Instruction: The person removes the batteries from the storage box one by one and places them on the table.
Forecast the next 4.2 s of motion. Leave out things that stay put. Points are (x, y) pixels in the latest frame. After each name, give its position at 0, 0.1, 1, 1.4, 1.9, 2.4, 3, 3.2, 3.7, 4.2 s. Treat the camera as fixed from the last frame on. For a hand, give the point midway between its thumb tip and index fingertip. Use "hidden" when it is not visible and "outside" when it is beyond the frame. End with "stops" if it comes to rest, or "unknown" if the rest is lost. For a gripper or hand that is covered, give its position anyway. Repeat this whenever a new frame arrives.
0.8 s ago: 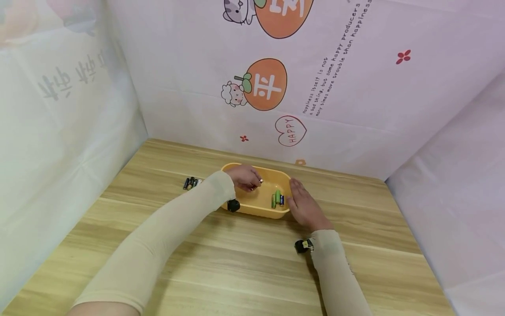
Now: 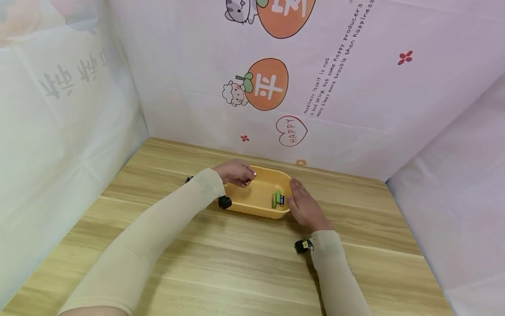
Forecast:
red battery: (252, 178) (249, 177) (228, 171) (219, 170) (201, 171) (187, 172) (181, 178) stops
left hand: (260, 177) (258, 176) (236, 169) (227, 168) (209, 167) (194, 169) (189, 174) stops

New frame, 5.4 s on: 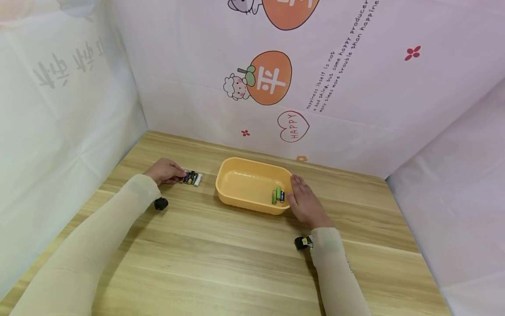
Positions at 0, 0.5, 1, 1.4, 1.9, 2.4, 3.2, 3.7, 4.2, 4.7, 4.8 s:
left hand: (190, 173) (186, 170) (191, 159) (205, 157) (225, 156) (239, 161) (256, 171) (266, 178) (273, 189) (277, 191) (277, 191)

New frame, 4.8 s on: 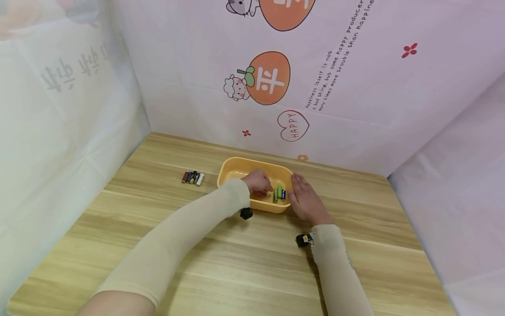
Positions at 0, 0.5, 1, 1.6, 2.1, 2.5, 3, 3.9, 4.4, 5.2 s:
green and gold battery: (275, 197) (275, 197) (275, 197) (272, 197) (269, 192) (270, 190) (268, 188) (264, 184) (259, 179) (241, 173)
left hand: (277, 190) (279, 193) (280, 193) (276, 195) (276, 189) (280, 186) (278, 182) (274, 178) (268, 173) (251, 165)

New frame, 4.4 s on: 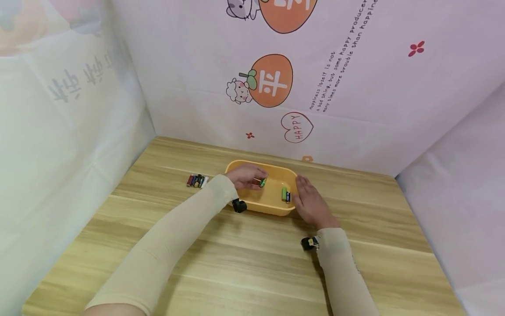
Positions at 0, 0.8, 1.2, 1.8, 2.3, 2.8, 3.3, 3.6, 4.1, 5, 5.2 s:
green and gold battery: (263, 182) (244, 176) (234, 172) (221, 173) (210, 173) (193, 174) (186, 176) stops
left hand: (272, 175) (254, 168) (243, 164) (230, 164) (217, 165) (200, 166) (193, 169) (191, 169) (188, 171) (192, 175) (192, 175)

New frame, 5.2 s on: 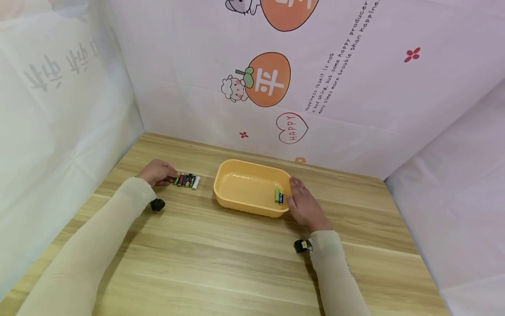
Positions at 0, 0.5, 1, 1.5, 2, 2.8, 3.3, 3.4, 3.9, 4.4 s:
left hand: (183, 174) (181, 173) (184, 170) (199, 161) (217, 158) (245, 167) (254, 170) (256, 171) (265, 174) (273, 178)

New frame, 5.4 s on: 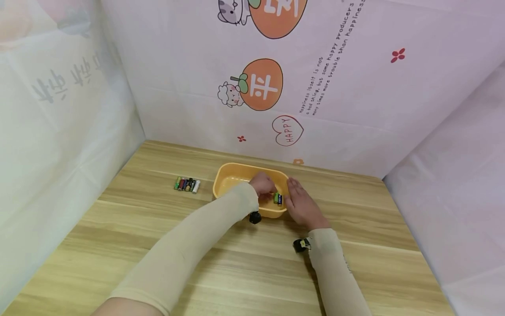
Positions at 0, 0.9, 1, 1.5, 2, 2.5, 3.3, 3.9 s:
lime green battery: (276, 198) (277, 199) (277, 199) (272, 200) (266, 196) (267, 191) (254, 184) (248, 183)
left hand: (281, 192) (281, 194) (281, 194) (278, 195) (273, 195) (278, 189) (265, 179) (259, 178)

